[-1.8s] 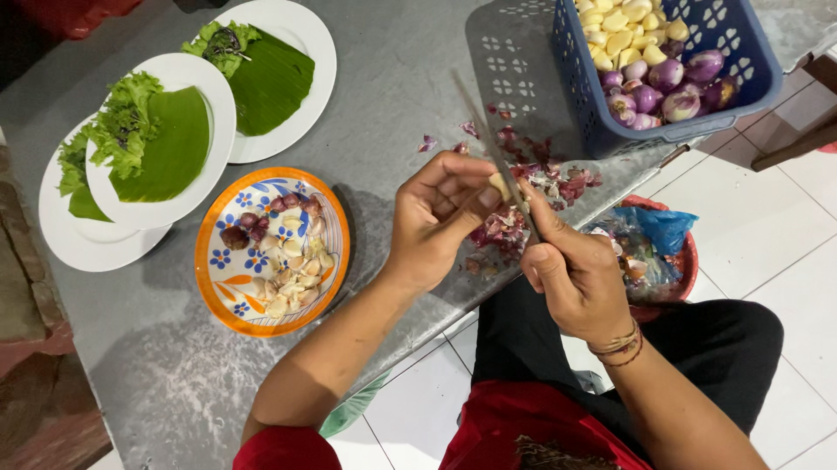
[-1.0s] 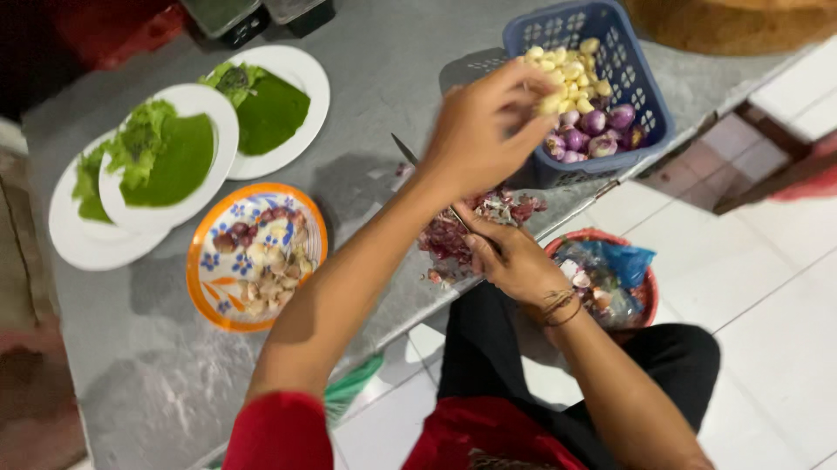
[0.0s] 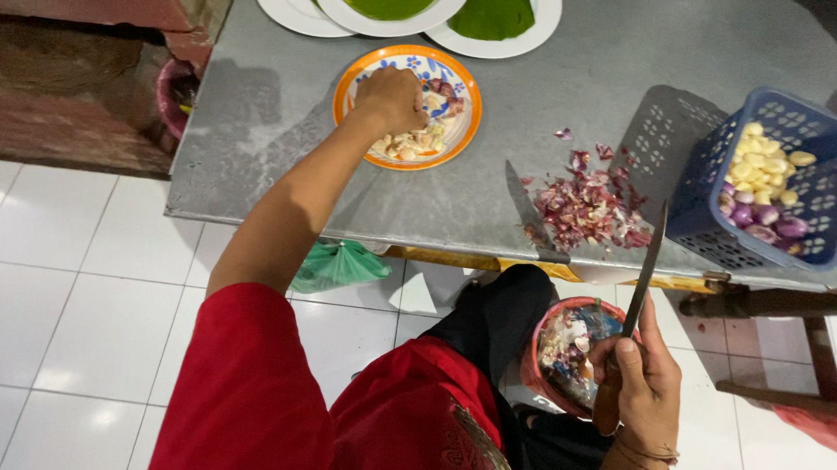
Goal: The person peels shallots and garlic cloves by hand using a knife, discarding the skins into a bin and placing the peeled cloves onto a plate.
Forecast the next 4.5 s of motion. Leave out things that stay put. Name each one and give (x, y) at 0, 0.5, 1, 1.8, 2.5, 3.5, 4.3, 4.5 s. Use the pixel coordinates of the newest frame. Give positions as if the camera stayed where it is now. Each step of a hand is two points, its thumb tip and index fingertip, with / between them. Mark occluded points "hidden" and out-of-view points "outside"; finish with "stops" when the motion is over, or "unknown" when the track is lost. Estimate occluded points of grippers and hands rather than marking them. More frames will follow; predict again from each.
large kitchen knife with wooden handle: (636, 307) (690, 304) (663, 299) (727, 300) (710, 261) (653, 249) (734, 287) (647, 257)
garlic clove: hidden (637, 207) (693, 290) (687, 278) (675, 218) (682, 232) (701, 234) (696, 244)
left hand: (420, 121)/(416, 114) (623, 221)/(638, 195) (668, 287)/(691, 270) (678, 278)/(692, 274) (668, 233)/(696, 213) (659, 255)/(696, 218) (680, 243)/(715, 216) (660, 266)/(708, 227)
right hand: (625, 335)/(643, 292) (670, 364)/(688, 304) (668, 341)/(718, 281) (712, 339)/(665, 293) (715, 267)/(674, 262) (658, 297)/(699, 248) (706, 320)/(753, 261) (657, 312)/(718, 254)

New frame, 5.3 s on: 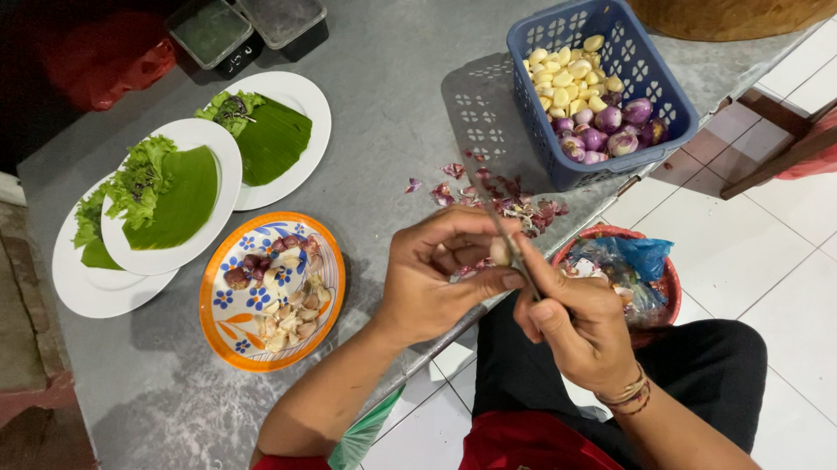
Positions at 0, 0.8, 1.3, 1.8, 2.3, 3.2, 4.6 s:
large kitchen knife with wooden handle: (510, 245) (507, 253) (546, 223) (540, 221) (532, 239) (473, 246) (483, 236)
garlic clove: (501, 251) (518, 249) (500, 243) (503, 228) (488, 214) (484, 219) (420, 209)
left hand: (508, 277)/(503, 227) (510, 276)/(502, 249) (498, 260)/(510, 225) (494, 250)/(501, 213) (476, 219)/(488, 195) (477, 250)/(480, 202) (424, 218)/(415, 182)
right hand: (537, 301)/(522, 235) (525, 304)/(520, 236) (560, 290)/(515, 262) (547, 291)/(519, 231) (531, 242)/(520, 195) (507, 286)/(507, 213) (502, 263)/(490, 204)

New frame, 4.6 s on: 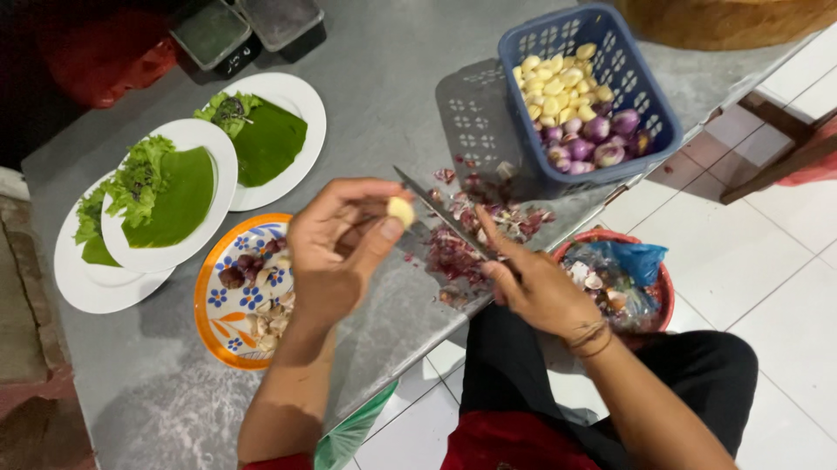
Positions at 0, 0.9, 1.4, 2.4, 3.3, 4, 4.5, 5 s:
large kitchen knife with wooden handle: (468, 238) (626, 305) (639, 299) (622, 287) (483, 263) (496, 294) (497, 301) (543, 257)
garlic clove: hidden hidden hidden (563, 295) (501, 224) (511, 249) (511, 258) (510, 249)
left hand: (404, 220)/(395, 186) (395, 170)/(389, 165) (298, 291)/(286, 283) (548, 315)/(553, 276) (495, 244)/(503, 198) (503, 256)/(515, 242) (508, 278)/(518, 245) (505, 259)/(513, 246)
right hand: (486, 265)/(475, 206) (635, 339)/(608, 310) (646, 334)/(622, 311) (638, 358)/(581, 356) (528, 300)/(532, 206) (548, 307)/(531, 233) (547, 316)/(529, 246) (568, 302)/(527, 240)

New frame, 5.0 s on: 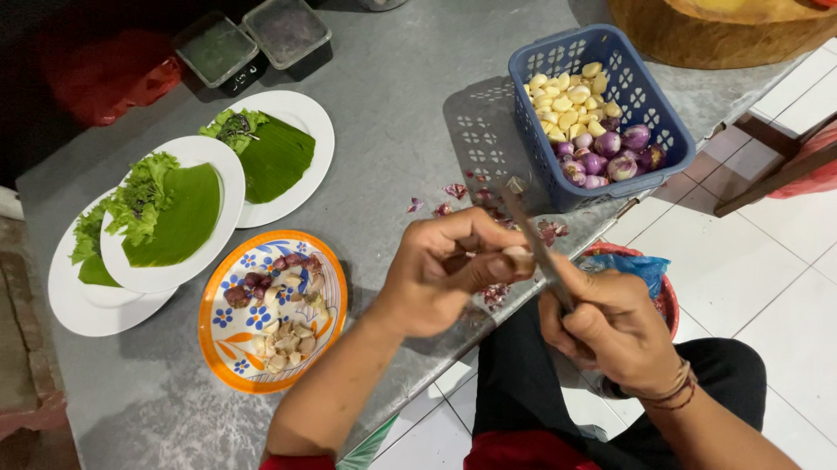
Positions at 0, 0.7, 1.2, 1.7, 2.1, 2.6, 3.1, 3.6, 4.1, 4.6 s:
large kitchen knife with wooden handle: (549, 268) (560, 208) (533, 241) (502, 249) (502, 244) (545, 223) (562, 223) (549, 283) (660, 304) (700, 302)
garlic clove: (518, 260) (505, 227) (491, 208) (505, 224) (507, 225) (507, 230) (472, 188) (410, 131) hidden hidden
left hand: (514, 269)/(521, 257) (504, 239)/(520, 190) (488, 226)/(500, 187) (472, 266)/(507, 203) (492, 257)/(506, 210) (502, 246)/(510, 206) (472, 202)/(475, 169) (413, 145)/(396, 121) (555, 173)/(544, 140) (238, 319)/(249, 302)
right hand: (576, 310)/(533, 252) (572, 244)/(541, 203) (541, 257)/(537, 196) (528, 294)/(523, 218) (531, 290)/(522, 227) (559, 277)/(538, 218) (569, 264)/(550, 208) (544, 293)/(532, 240) (656, 329)/(616, 305) (692, 305)/(645, 335)

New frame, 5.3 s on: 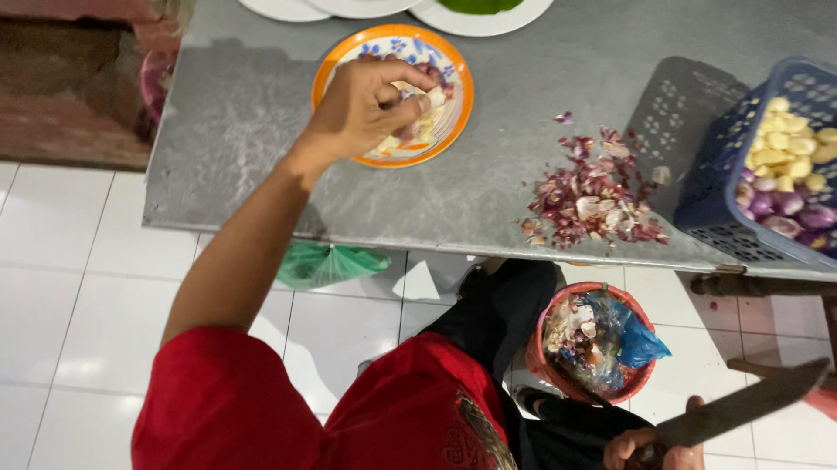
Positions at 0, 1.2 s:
large kitchen knife with wooden handle: (713, 418) outside
left hand: (420, 106)/(425, 97) (582, 195)/(596, 188)
right hand: (691, 447)/(694, 398) outside

